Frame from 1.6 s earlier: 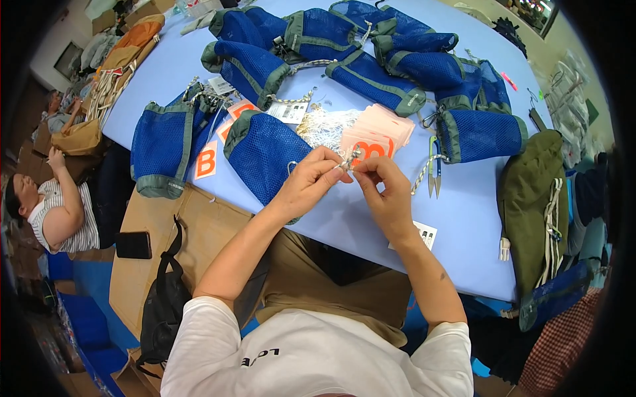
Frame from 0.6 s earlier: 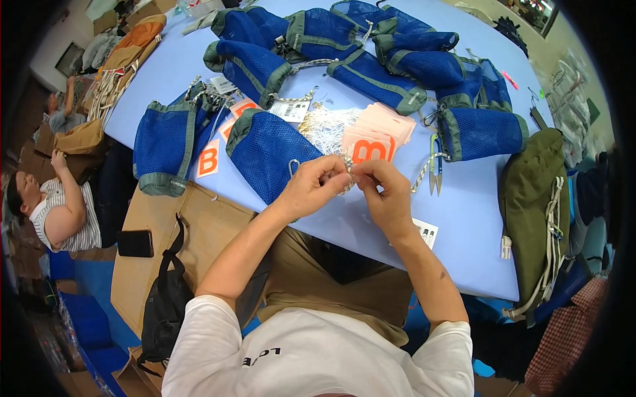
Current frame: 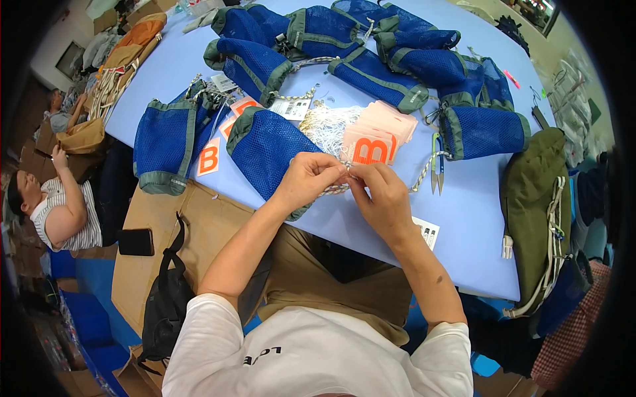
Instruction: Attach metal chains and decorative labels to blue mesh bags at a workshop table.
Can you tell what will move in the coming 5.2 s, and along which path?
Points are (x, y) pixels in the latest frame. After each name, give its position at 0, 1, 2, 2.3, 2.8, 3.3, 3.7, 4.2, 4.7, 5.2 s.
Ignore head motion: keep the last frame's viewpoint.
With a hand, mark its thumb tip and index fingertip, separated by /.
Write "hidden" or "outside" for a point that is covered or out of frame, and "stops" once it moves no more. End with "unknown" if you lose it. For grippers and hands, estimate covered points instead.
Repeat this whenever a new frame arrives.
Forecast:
blue mesh bag with drawstring: (270, 156) (273, 156) (279, 157) (261, 158) (201, 171) (92, 181) (105, 130) (162, 120) hidden hidden
left hand: (342, 168)/(346, 175) (342, 174)/(345, 176) (306, 219)/(330, 168) (293, 219)/(314, 180) (278, 179)/(278, 176) (195, 121)/(188, 119) (148, 66)/(150, 62) (200, 105)/(197, 96) (360, 76)/(361, 64) (318, 74)/(322, 59)
right hand: (353, 181)/(356, 173) (355, 179)/(357, 175) (360, 186)/(361, 179) (355, 194)/(356, 185) (362, 203)/(356, 184) (346, 204)/(339, 164) (352, 200)/(345, 175) (437, 221)/(444, 213) (432, 230)/(440, 231) (436, 230)/(440, 232)

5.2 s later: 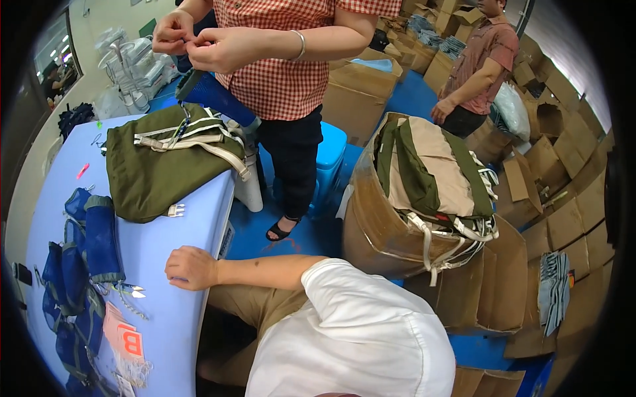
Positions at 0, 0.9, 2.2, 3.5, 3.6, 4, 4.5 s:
blue mesh bag with drawstring: (103, 240) (103, 240) (130, 260) (140, 275) (140, 272) (159, 267) (161, 279)
pink label with orange B: (132, 342) (132, 342) (132, 342) (141, 342) (145, 342) (146, 339) (151, 340)
left hand: (105, 356)/(94, 350) outside (158, 330)/(155, 322) (176, 355)/(162, 352) (177, 356)/(166, 354) (179, 362)/(175, 363) (179, 361)/(174, 361)
right hand: (175, 283)/(176, 279) (181, 277)/(175, 271) (117, 271)/(109, 274) (165, 330)/(142, 334) (173, 327)/(148, 331) (185, 324)/(165, 321) (154, 331)/(138, 321)

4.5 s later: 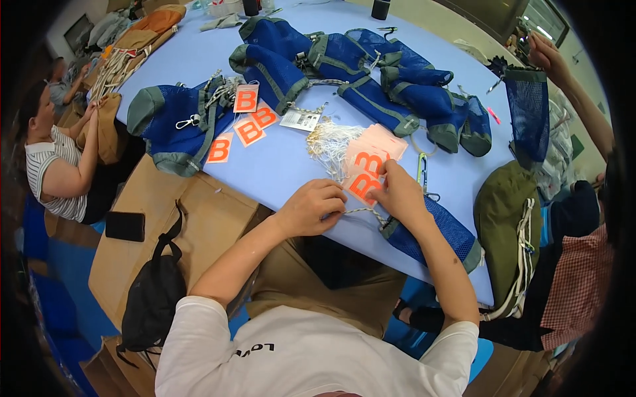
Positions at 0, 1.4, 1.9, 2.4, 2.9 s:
pink label with orange B: (366, 188) (404, 183) (396, 184) stops
thin white tag string with pin: hidden hidden (351, 185) (342, 192) (338, 187)
left hand: (337, 213)/(340, 210) (336, 213)/(336, 210) (337, 213)/(337, 208) (335, 200)/(339, 187) (331, 193)/(327, 192)
right hand: (371, 192)/(384, 176) (406, 173)/(411, 166) (359, 187)/(364, 183) (348, 193)/(352, 192) (347, 193)/(345, 183)

